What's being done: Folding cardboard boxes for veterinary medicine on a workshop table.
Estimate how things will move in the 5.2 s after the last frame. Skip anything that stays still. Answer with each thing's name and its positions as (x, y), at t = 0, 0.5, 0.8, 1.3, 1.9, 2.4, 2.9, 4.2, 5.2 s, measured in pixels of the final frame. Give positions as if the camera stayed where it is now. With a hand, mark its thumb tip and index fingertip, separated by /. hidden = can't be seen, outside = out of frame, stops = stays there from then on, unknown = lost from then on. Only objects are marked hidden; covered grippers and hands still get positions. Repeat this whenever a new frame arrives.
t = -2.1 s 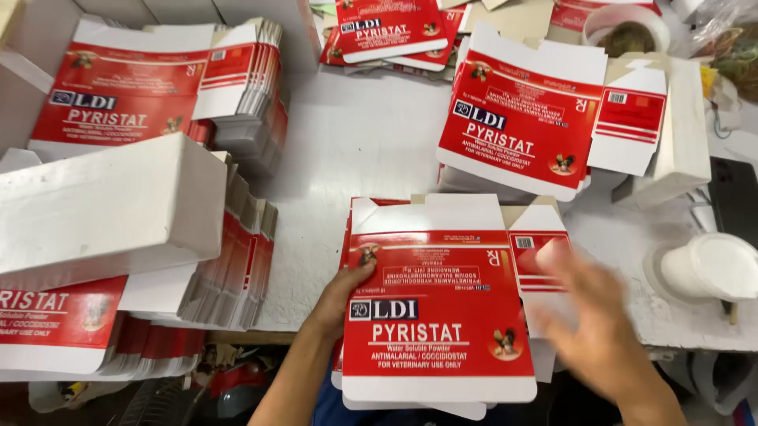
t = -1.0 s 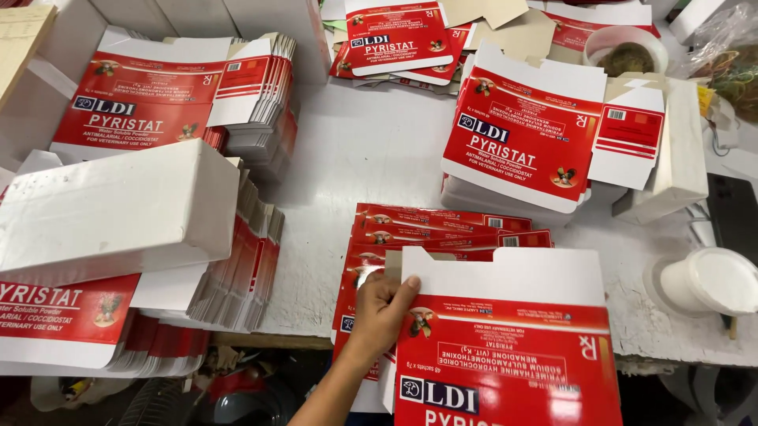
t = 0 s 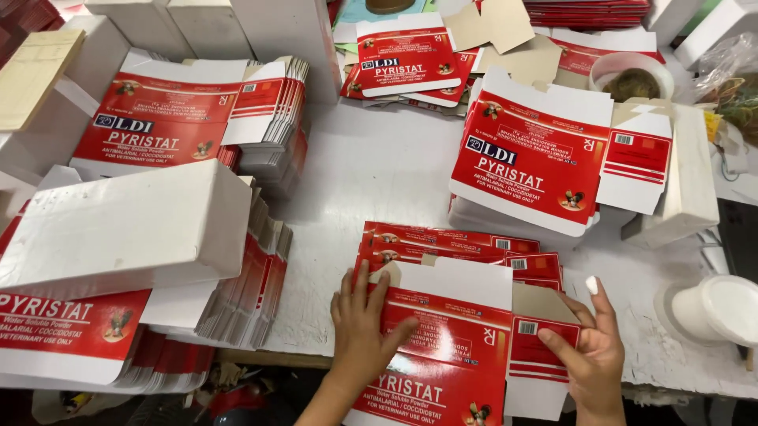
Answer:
left hand: (415, 323)/(381, 272) (421, 325)/(379, 272) (421, 321)/(378, 270) (420, 321)/(379, 269) (424, 334)/(377, 277) (424, 332)/(374, 276) (421, 331)/(369, 277) (434, 326)/(391, 270) (430, 318)/(380, 267)
right hand: (548, 331)/(592, 279) (528, 316)/(602, 290) (530, 314)/(607, 291) (528, 312)/(609, 291) (533, 316)/(559, 271) (453, 314)/(453, 272) (426, 305)/(417, 278) (480, 286)/(468, 252) (541, 312)/(572, 275)

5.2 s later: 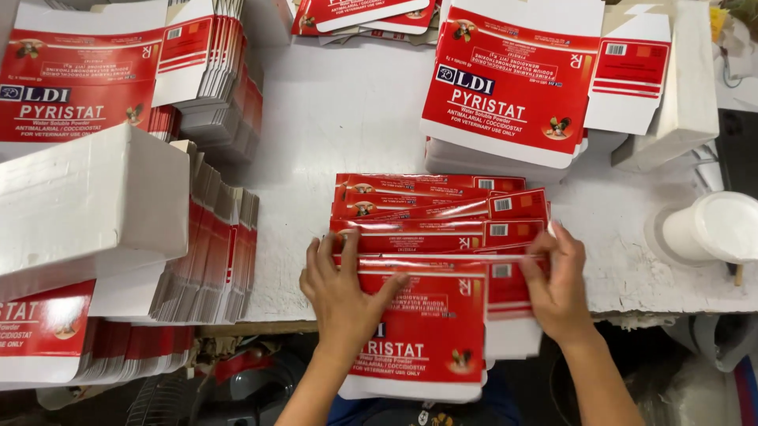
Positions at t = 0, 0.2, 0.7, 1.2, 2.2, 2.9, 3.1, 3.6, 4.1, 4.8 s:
red and white Pyristat carton: (431, 323) (432, 310) (428, 302) (430, 296) hidden hidden hidden hidden hidden hidden
red and white Pyristat carton: (527, 73) (527, 73) (523, 76) (523, 76) (457, 324) (435, 292) (438, 297) (442, 301) (444, 297) (491, 323)
left hand: (408, 281)/(351, 233) (426, 284)/(369, 211) (435, 278)/(436, 250) (451, 304)/(440, 256) (365, 237)/(372, 229) (378, 258)/(361, 219) (410, 282)/(369, 226) (411, 288)/(362, 239) (411, 284)/(359, 239) (412, 251)/(417, 228)
right hand: (524, 262)/(554, 220) (519, 248)/(559, 199) (552, 164)/(547, 132) (531, 149)/(510, 121) (590, 260)/(584, 212) (544, 268)/(577, 214) (545, 267)/(568, 220) (478, 259)/(482, 217) (425, 266)/(417, 237) (610, 248)/(652, 220)

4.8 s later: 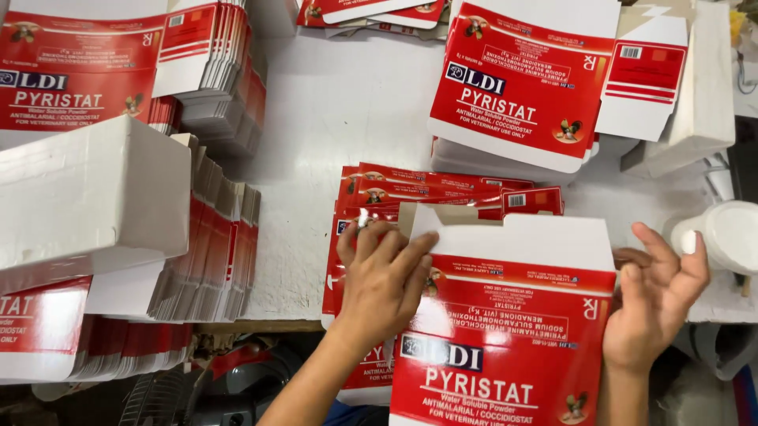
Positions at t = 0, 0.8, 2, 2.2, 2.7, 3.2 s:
red and white Pyristat carton: (502, 334) (447, 312) (442, 301) (445, 309) (438, 311) (433, 310)
left hand: (426, 259)/(432, 236) (433, 291)/(382, 232) (429, 278)/(387, 210) (416, 280)/(395, 229) (420, 289)/(392, 241) (376, 408)/(376, 410)
right hand: (629, 263)/(676, 236) (473, 258)/(480, 225) (533, 247)/(569, 210) (534, 250)/(566, 213) (486, 264)/(511, 224) (492, 262)/(520, 220)

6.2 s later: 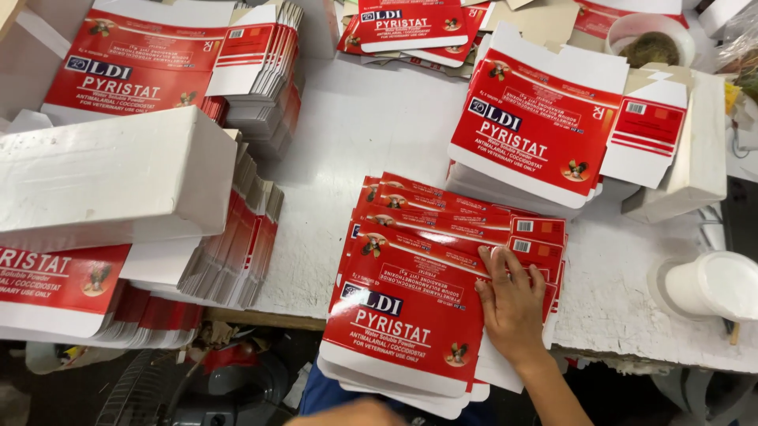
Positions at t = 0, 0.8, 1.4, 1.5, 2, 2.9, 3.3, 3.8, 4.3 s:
red and white Pyristat carton: (554, 116) (554, 116) (468, 299) (463, 304) (445, 308) (473, 314) (447, 313) stops
left hand: (406, 418)/(404, 363) (444, 319)/(465, 291) (387, 252)/(419, 262) (391, 257)/(410, 260) (351, 251)/(378, 245) (400, 262)/(405, 238) (407, 285)/(384, 229) (415, 295)/(381, 237) (417, 295)/(380, 239)
right hand: (478, 283)/(495, 246) (510, 216)/(547, 168) (526, 347)/(530, 288) (559, 307)/(593, 248) (584, 310)/(643, 259) (589, 309)/(592, 282) (550, 299)/(613, 266) (544, 300)/(580, 257) (532, 301)/(556, 259)

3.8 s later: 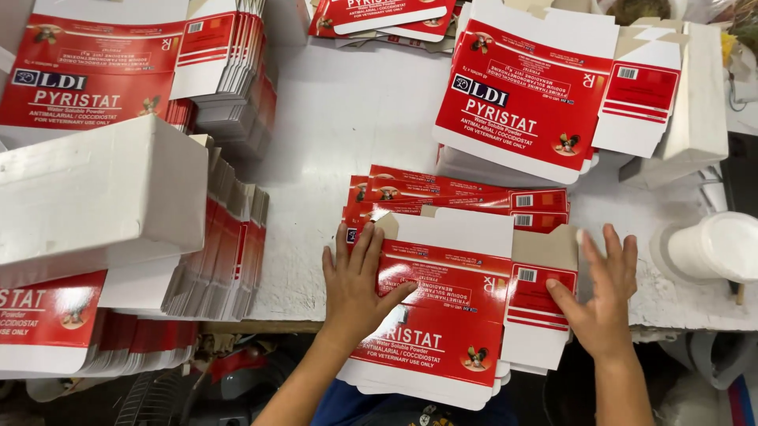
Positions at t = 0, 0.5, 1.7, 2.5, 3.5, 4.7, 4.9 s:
red and white Pyristat carton: (450, 303) (451, 306) (441, 308) (447, 308) (460, 335) (432, 337) hidden
red and white Pyristat carton: (541, 90) (541, 90) (541, 90) (541, 90) (541, 90) (490, 236) (472, 301)
left hand: (415, 288)/(375, 231) (416, 289)/(374, 234) (386, 280)/(378, 245) (398, 255)/(380, 227) (441, 289)/(402, 252) (390, 257)/(432, 247) (392, 248)/(412, 262)
right hand: (548, 285)/(585, 237) (536, 287)/(559, 243) (540, 260)/(601, 224) (493, 229)/(486, 191) (594, 277)/(603, 230) (566, 290)/(558, 245) (579, 280)/(634, 219)

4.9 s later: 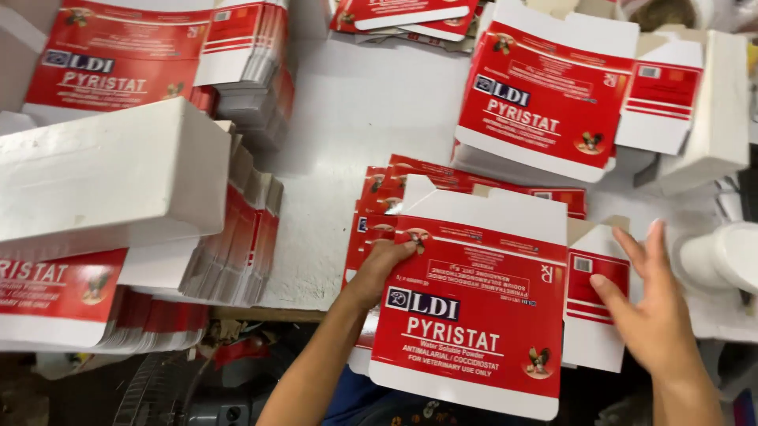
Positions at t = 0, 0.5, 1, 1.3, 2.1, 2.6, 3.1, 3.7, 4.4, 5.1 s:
red and white Pyristat carton: (488, 301) (437, 300) (499, 347) (500, 336) (462, 302) (470, 298) (474, 297) (472, 295) (469, 297) (456, 297)
left hand: (408, 246)/(427, 260) (357, 250)/(382, 244) (408, 253)/(412, 278) (402, 250)/(407, 272) (431, 288)/(397, 226) (434, 289)/(391, 225) (437, 290)/(390, 226) (437, 288)/(394, 229) (438, 287)/(389, 231) (414, 278)/(390, 241)
right hand: (594, 284)/(652, 224) (566, 285)/(612, 233) (599, 289)/(584, 242) (608, 288)/(562, 240) (564, 284)/(607, 234) (699, 279)/(748, 268) (711, 275)/(756, 257) (578, 273)/(604, 236) (454, 265)/(450, 227) (549, 256)/(600, 219)

